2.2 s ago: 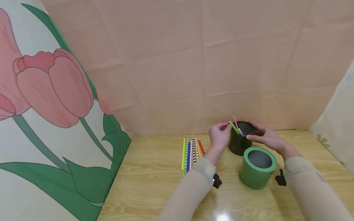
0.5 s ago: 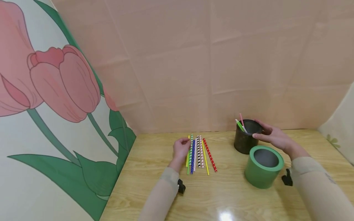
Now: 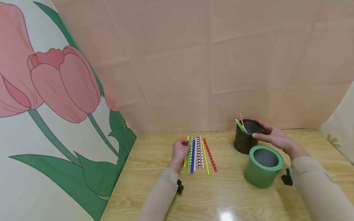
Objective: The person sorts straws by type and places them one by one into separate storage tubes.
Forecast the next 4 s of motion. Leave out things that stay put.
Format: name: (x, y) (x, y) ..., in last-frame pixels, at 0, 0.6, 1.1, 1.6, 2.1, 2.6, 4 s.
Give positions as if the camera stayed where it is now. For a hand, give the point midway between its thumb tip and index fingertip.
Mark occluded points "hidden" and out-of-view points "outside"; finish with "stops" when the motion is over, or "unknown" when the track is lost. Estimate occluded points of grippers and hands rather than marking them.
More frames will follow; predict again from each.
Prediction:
plain green straw: (189, 159) (189, 159) (189, 159) (190, 158) (190, 157) (190, 157) (198, 152)
thick yellow straw: (186, 152) (185, 150) (187, 140) stops
left hand: (196, 145) (196, 149) (197, 150) (198, 150) (198, 151) (197, 151) (206, 145)

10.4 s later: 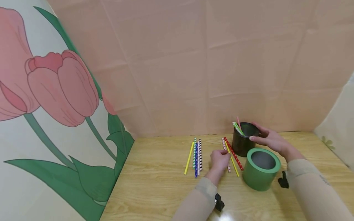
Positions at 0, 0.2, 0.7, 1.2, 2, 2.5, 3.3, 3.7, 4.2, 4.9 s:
thin yellow straw: (232, 160) (232, 160) (232, 159) (232, 160) (230, 159) (229, 159) (230, 160) (230, 158) (228, 153) (216, 129)
left hand: (237, 154) (236, 154) (238, 155) (239, 158) (237, 160) (236, 161) (237, 161) (237, 159) (236, 152) (225, 129)

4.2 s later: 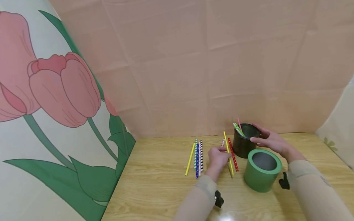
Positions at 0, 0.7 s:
thin yellow straw: (228, 153) (217, 129)
left hand: (237, 153) (225, 130)

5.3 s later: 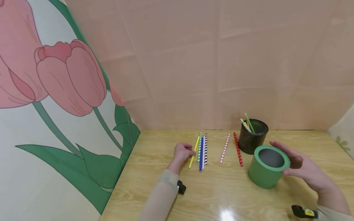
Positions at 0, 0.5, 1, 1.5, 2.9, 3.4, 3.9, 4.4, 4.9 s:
thick yellow straw: (194, 152) (194, 151) (191, 150) (189, 148) (191, 145) (194, 146) (196, 145) (216, 150) (234, 143)
left hand: (201, 151) (201, 152) (199, 151) (197, 148) (197, 144) (201, 144) (203, 144) (222, 147) (240, 140)

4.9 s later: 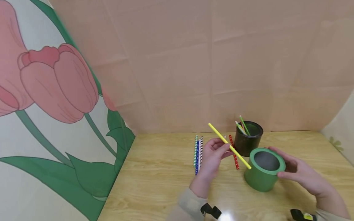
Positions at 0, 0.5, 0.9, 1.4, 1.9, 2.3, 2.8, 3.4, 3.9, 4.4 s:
thick yellow straw: (230, 146) (244, 144) (250, 148) (258, 157) stops
left hand: (235, 143) (251, 140) (259, 147) (260, 147) (256, 147) (236, 149) (206, 148) (199, 150) (201, 152) (202, 153)

